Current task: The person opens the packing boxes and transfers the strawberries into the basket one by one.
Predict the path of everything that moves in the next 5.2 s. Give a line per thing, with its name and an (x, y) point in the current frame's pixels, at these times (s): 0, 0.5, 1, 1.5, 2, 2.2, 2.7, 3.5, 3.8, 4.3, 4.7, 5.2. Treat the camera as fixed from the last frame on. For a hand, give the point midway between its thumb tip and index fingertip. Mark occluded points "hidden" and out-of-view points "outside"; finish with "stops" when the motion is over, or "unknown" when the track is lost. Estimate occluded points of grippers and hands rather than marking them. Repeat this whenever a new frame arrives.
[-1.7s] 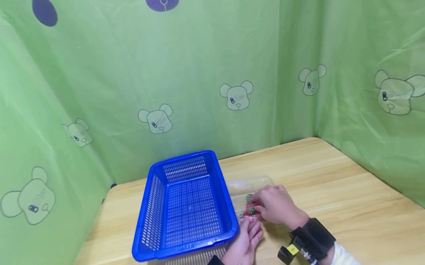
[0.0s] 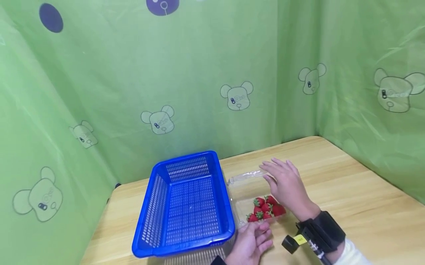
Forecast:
red strawberry: (278, 210) (278, 210) (278, 210) (278, 210) (274, 215) (274, 214) hidden hidden hidden hidden hidden (268, 204)
left hand: (271, 220) (275, 223) (263, 226) (150, 208) (154, 216) (155, 217) (152, 212) (149, 208) stops
right hand: (271, 171) (275, 166) (279, 185) (285, 203) (288, 213) (286, 211) (284, 212) (284, 212) (283, 212) (284, 213) (282, 211) (281, 209)

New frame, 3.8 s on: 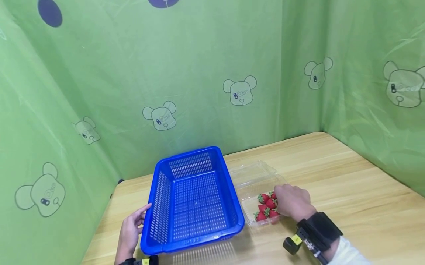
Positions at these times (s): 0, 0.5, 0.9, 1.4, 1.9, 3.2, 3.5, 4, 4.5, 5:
red strawberry: hidden hidden hidden (276, 196) (275, 195) (269, 179) (266, 179) (264, 178) (256, 178) (246, 179)
right hand: (290, 204) (291, 205) (289, 203) (288, 202) (288, 198) (277, 182) (273, 181) (270, 180) (261, 177) (252, 179)

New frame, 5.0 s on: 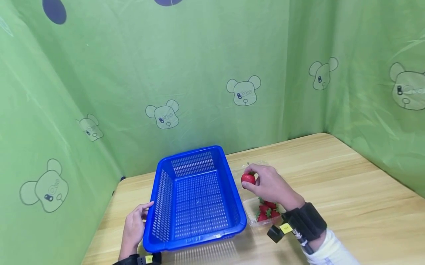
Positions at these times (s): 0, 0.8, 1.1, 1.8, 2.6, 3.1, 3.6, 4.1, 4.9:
red strawberry: (248, 180) (241, 184) (237, 186) (232, 191) (229, 194) (228, 196) (214, 225) stops
right hand: (254, 179) (247, 183) (244, 185) (239, 190) (236, 194) (235, 196) (236, 195) (241, 190) (259, 197)

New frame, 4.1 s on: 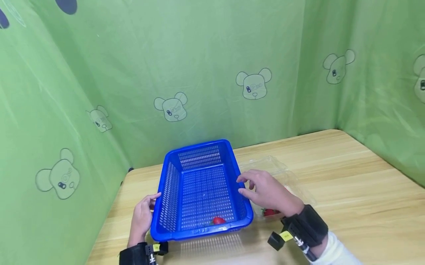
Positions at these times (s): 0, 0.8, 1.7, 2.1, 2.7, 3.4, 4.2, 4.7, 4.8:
red strawberry: (268, 213) (268, 213) (264, 210) (266, 209) (263, 207) (263, 207) (262, 196) stops
right hand: (248, 185) (266, 193) (272, 216) (267, 202) (271, 209) (272, 209) (267, 199) (267, 196) (267, 195)

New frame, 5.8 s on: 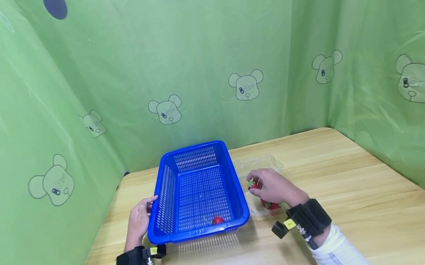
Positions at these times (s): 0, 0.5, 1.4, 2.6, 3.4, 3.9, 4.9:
red strawberry: (254, 185) (252, 184) (249, 184) (242, 187) (237, 191) (236, 193) (234, 195)
right hand: (258, 186) (256, 184) (254, 183) (247, 186) (242, 190) (240, 192) (239, 194)

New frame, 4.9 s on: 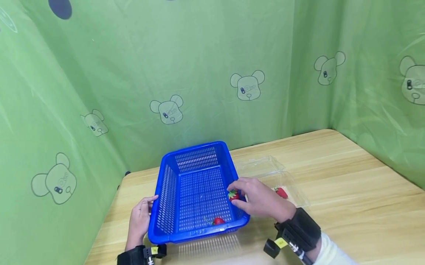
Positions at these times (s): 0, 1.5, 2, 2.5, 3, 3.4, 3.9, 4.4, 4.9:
red strawberry: (234, 196) (234, 197) (234, 197) (233, 197) (234, 197) (220, 207) stops
right hand: (240, 195) (240, 196) (240, 197) (240, 196) (241, 196) (241, 196) (244, 193) (249, 188) (261, 186)

